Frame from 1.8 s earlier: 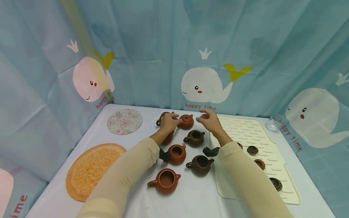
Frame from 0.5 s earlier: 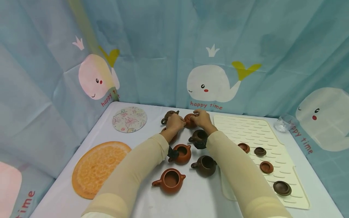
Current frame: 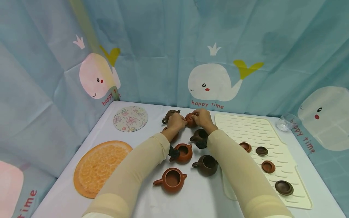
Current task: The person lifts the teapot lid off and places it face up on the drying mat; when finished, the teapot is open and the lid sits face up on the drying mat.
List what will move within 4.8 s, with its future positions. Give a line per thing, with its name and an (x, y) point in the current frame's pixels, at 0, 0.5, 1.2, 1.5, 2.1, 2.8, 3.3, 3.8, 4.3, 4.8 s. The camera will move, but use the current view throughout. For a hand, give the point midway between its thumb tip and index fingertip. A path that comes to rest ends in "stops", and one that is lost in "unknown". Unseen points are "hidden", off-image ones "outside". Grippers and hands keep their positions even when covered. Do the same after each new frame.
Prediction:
small red clay teapot lid: (191, 116) (193, 114) (195, 113) (195, 112) (197, 111) (208, 113) (217, 113) (227, 116) (238, 120) (247, 124)
right hand: (189, 115) (191, 114) (191, 110) (190, 111) (192, 112) (203, 112) (212, 113) (222, 116) (234, 120) (242, 123)

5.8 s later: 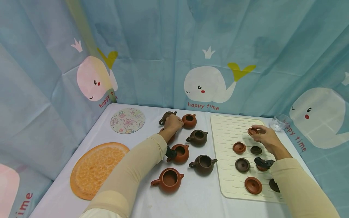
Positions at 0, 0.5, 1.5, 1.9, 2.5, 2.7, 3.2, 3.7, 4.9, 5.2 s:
small red clay teapot lid: (252, 131) (254, 137) stops
left hand: (179, 123) (179, 124) (179, 124) (177, 117) (168, 110) (164, 109) (157, 113) (158, 118) stops
right hand: (250, 131) (252, 138) (252, 138) (254, 134) (256, 129) (255, 126) (247, 120) (231, 114) (187, 109) (180, 110)

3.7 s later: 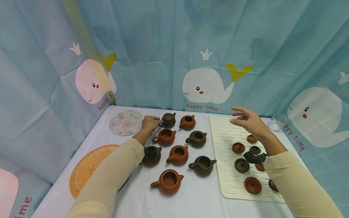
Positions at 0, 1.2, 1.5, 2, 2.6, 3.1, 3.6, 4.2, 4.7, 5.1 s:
small dark brown teapot lid: (168, 116) (168, 116) (168, 116) (168, 116) (168, 116) (167, 116) (167, 116) (167, 111) (171, 108) (176, 107)
right hand: (229, 114) (185, 110) (178, 112) (170, 112) (166, 112) (164, 113) (163, 114) (166, 112) (171, 106) (174, 104)

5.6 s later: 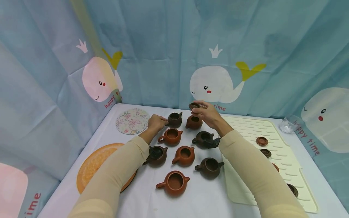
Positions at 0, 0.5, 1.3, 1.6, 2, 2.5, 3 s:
small dark brown teapot lid: (194, 106) (205, 109) (227, 114) (233, 117) (237, 122) (240, 128) (241, 133)
right hand: (190, 105) (201, 110) (223, 115) (229, 118) (234, 122) (236, 128) (237, 134)

